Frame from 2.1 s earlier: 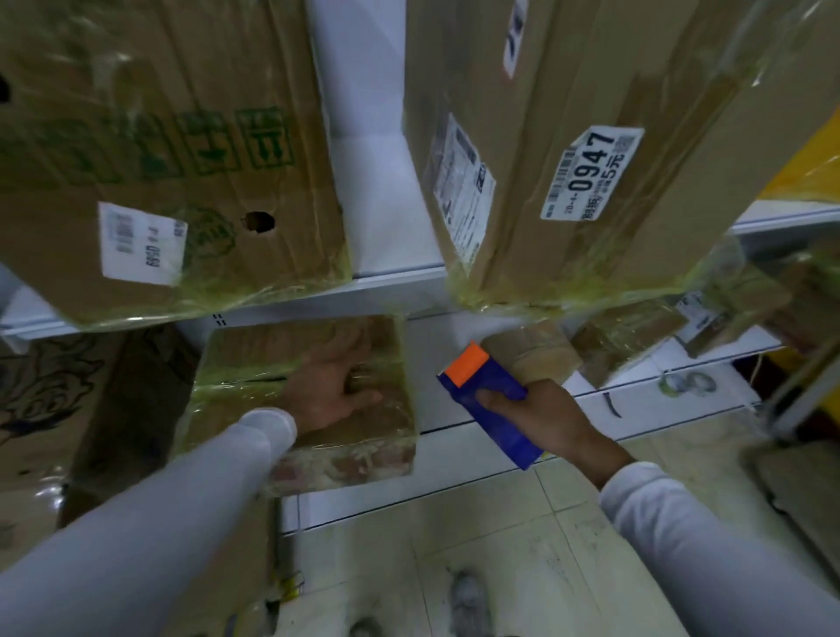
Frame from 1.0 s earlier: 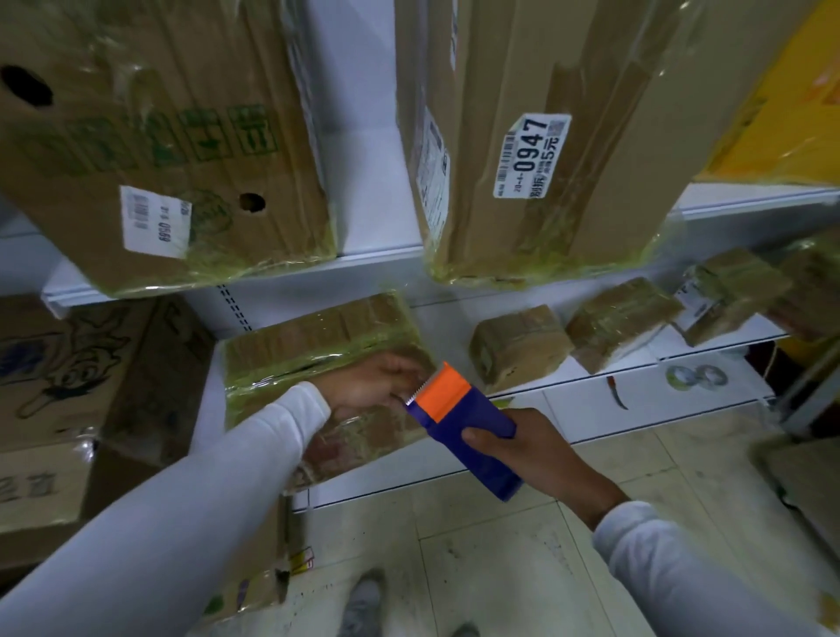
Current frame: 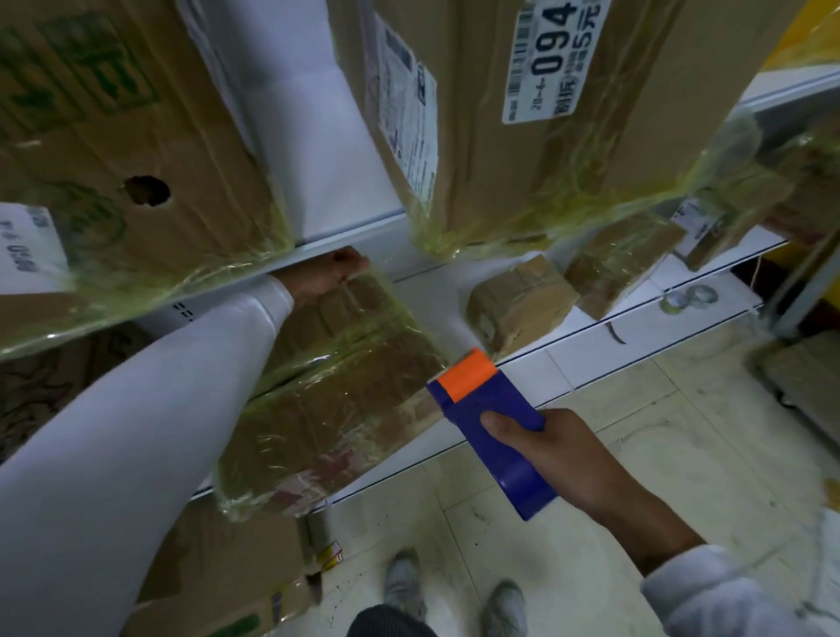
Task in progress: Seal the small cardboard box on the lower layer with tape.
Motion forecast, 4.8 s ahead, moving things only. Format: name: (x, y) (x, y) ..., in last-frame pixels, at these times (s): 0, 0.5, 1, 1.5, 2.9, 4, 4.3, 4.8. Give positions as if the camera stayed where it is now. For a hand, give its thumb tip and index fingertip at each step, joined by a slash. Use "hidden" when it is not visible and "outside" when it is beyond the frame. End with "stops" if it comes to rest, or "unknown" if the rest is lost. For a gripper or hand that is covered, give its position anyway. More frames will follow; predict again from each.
blue and orange tape dispenser: (495, 432) (483, 414) (484, 424) (481, 419) (491, 436) (475, 415) (488, 387) (488, 382)
small flat cardboard box with yellowish tape: (331, 391) (327, 390) (332, 396) (320, 391) (305, 384) (312, 388) (309, 398) (309, 396)
left hand: (366, 256)/(361, 267) (369, 247)/(363, 258) (369, 254)/(366, 253) (423, 316)/(422, 322) (443, 358)/(435, 353) (347, 397)/(340, 344) (369, 366)/(323, 342) (345, 410)/(323, 346)
right hand: (480, 418)/(498, 447) (467, 394)/(490, 427) (476, 408)/(487, 437) (470, 401)/(484, 434) (477, 414)/(501, 446) (463, 401)/(494, 436) (474, 372)/(494, 407) (476, 364)/(492, 398)

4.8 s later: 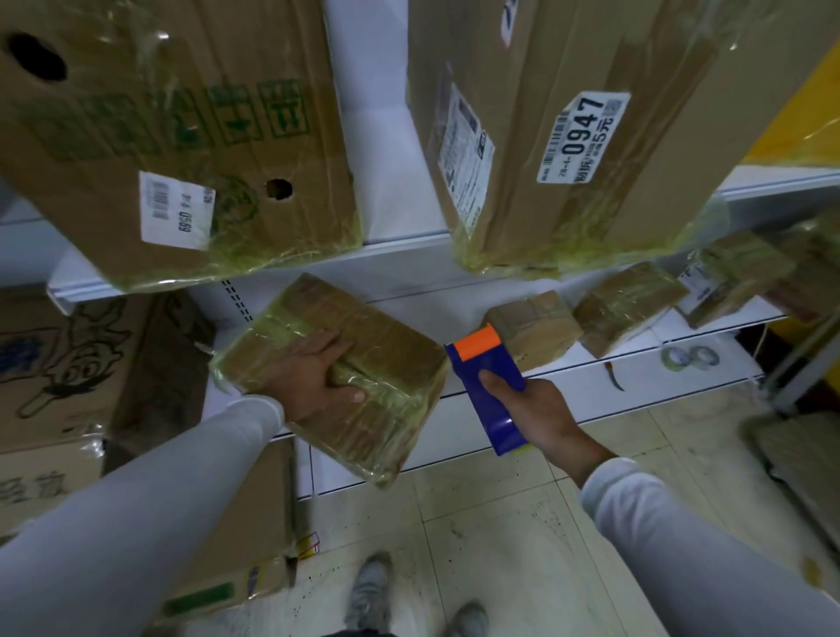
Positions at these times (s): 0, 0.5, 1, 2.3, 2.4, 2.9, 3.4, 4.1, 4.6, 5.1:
blue and orange tape dispenser: (491, 387) (508, 400) (512, 400) (471, 423) (466, 427) (482, 442) (492, 470) (492, 460) (484, 465) (477, 463)
small flat cardboard box with yellowish tape: (335, 374) (334, 367) (336, 372) (346, 372) (346, 372) (346, 372) (346, 372) (346, 372) (357, 376) (356, 382)
left hand: (363, 392)/(351, 336) (381, 364)/(357, 321) (383, 348)/(353, 319) (441, 357)/(447, 369) (439, 365)/(448, 378) (414, 330)/(416, 337) (416, 278)/(410, 283) (425, 258)/(415, 259) (424, 274)/(416, 268) (430, 284)/(422, 291)
right hand: (483, 370)/(492, 402) (499, 383)/(506, 417) (504, 384)/(509, 415) (463, 413)/(477, 446) (460, 417)/(470, 447) (475, 428)/(476, 446) (485, 454)/(494, 494) (490, 442)/(495, 484) (481, 448)/(485, 487) (475, 445)/(478, 484)

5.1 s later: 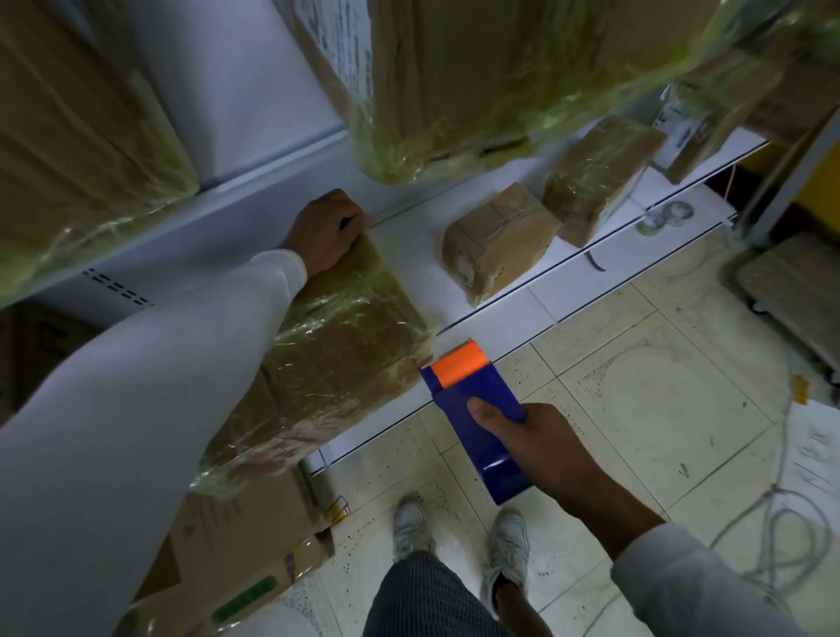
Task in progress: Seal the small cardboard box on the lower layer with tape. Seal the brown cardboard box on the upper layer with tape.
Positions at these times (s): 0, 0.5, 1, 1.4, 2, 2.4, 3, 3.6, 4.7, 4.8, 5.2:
blue and orange tape dispenser: (479, 419) (472, 415) (457, 396) (478, 421) (475, 414) (480, 365) (464, 327) (460, 311) hidden hidden hidden
small flat cardboard box with yellowish tape: (315, 361) (294, 360) (274, 346) (274, 347) (268, 345) (260, 346) (271, 333) (237, 351) hidden hidden hidden
left hand: (366, 217)/(360, 228) (401, 267)/(382, 280) (425, 319)/(408, 329) (425, 316)/(404, 326) (425, 332)/(402, 325) (421, 327)/(400, 280) (345, 353)/(291, 286) (367, 348)/(336, 295) unknown
right hand: (471, 403)/(486, 439) (464, 397)/(476, 431) (447, 376)/(462, 409) (465, 398)/(477, 431) (459, 396)/(483, 421) (465, 346)/(491, 381) (448, 314)/(473, 342) (436, 293)/(467, 327) unknown

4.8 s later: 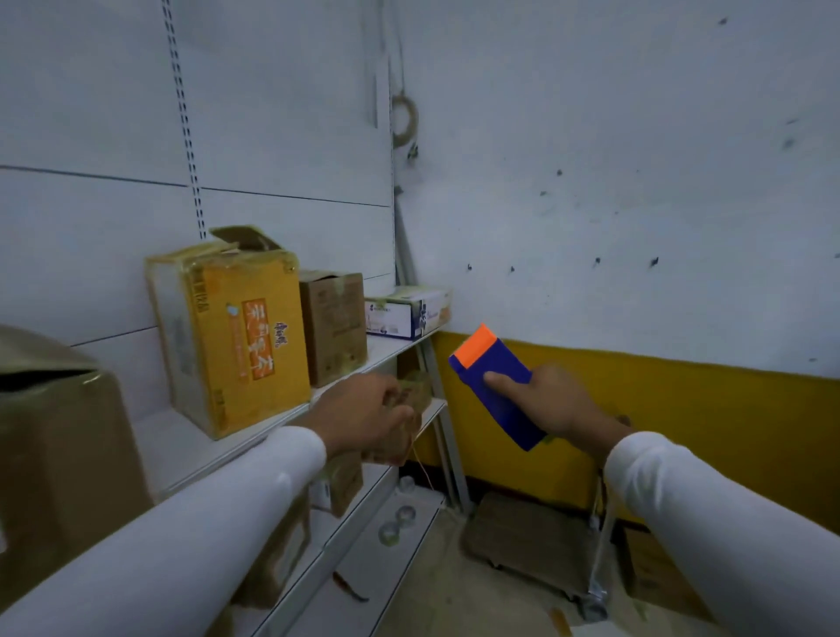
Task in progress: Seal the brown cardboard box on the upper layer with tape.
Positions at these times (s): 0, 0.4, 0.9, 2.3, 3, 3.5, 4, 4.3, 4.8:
blue and orange tape dispenser: (499, 386) (475, 354) (450, 308) (400, 277) (408, 285) (402, 287) (414, 287) (416, 287) (418, 304)
left hand: (412, 404)/(397, 404) (422, 360)/(412, 353) (412, 327)/(402, 320) (368, 279)/(339, 276) (375, 282)/(353, 281) (349, 286)/(336, 270) (352, 285)/(339, 273) (350, 284)/(338, 270) (387, 301)/(381, 292)
right hand: (488, 373)/(526, 404) (466, 345)/(495, 368) (441, 301)/(461, 318) (397, 272)/(408, 283) (405, 280)/(412, 290) (399, 283)/(407, 293) (414, 287)/(417, 292) (420, 284)/(414, 293) (423, 299)/(414, 309)

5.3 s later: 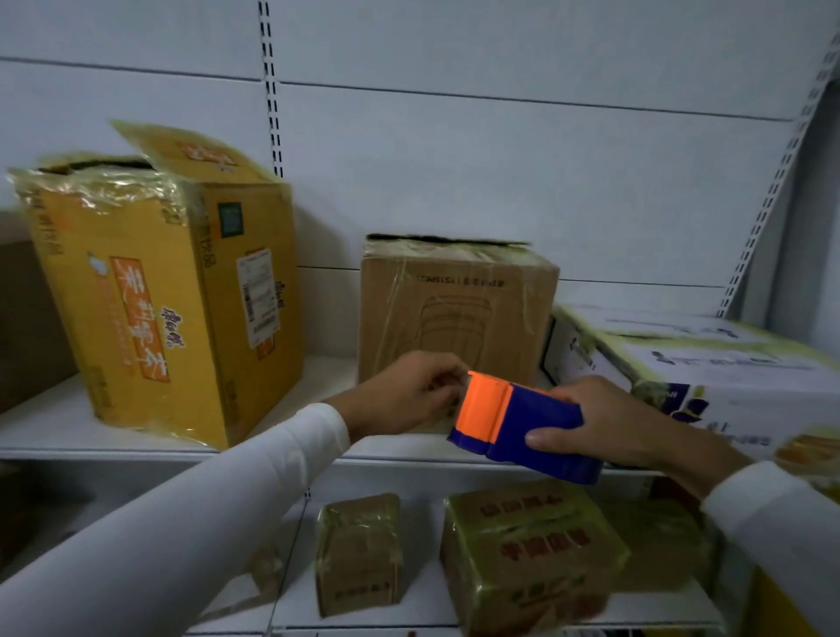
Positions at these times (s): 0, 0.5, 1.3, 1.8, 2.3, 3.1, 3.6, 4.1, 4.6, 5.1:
blue and orange tape dispenser: (525, 427) (550, 425) (584, 264) (566, 215) hidden hidden hidden hidden (554, 235) (550, 275)
brown cardboard box with kettle drawing: (454, 335) (454, 335) (454, 335) (454, 335) (454, 335) hidden hidden hidden (406, 322) (413, 323)
left hand: (461, 386)/(474, 385) (480, 385)/(484, 398) (428, 222)/(415, 241) (368, 190)/(357, 220) unknown
right hand: (523, 434)/(529, 424) (559, 435)/(555, 427) (582, 264)/(597, 275) (556, 206)/(568, 224) unknown

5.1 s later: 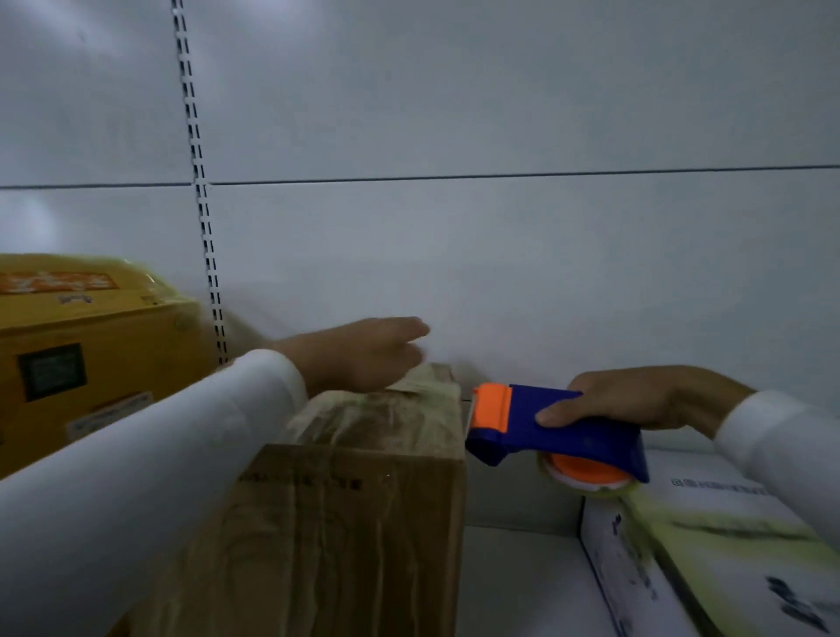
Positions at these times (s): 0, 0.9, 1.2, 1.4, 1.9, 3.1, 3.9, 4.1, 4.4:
blue and orange tape dispenser: (556, 428) (585, 471) (615, 513) (624, 509) outside hidden outside outside (649, 582)
brown cardboard box with kettle drawing: (328, 512) (331, 505) (307, 542) (301, 556) (373, 615) outside stops
left hand: (421, 352)/(424, 338) (477, 403)/(470, 424) (484, 406)/(471, 385) (498, 451)/(445, 435) (300, 517)/(399, 467) outside outside (58, 520)/(67, 558) (87, 436)/(80, 480)
right hand: (534, 426)/(560, 445) (545, 453)/(622, 478) (575, 489)/(653, 531) (584, 479)/(648, 524) outside unknown

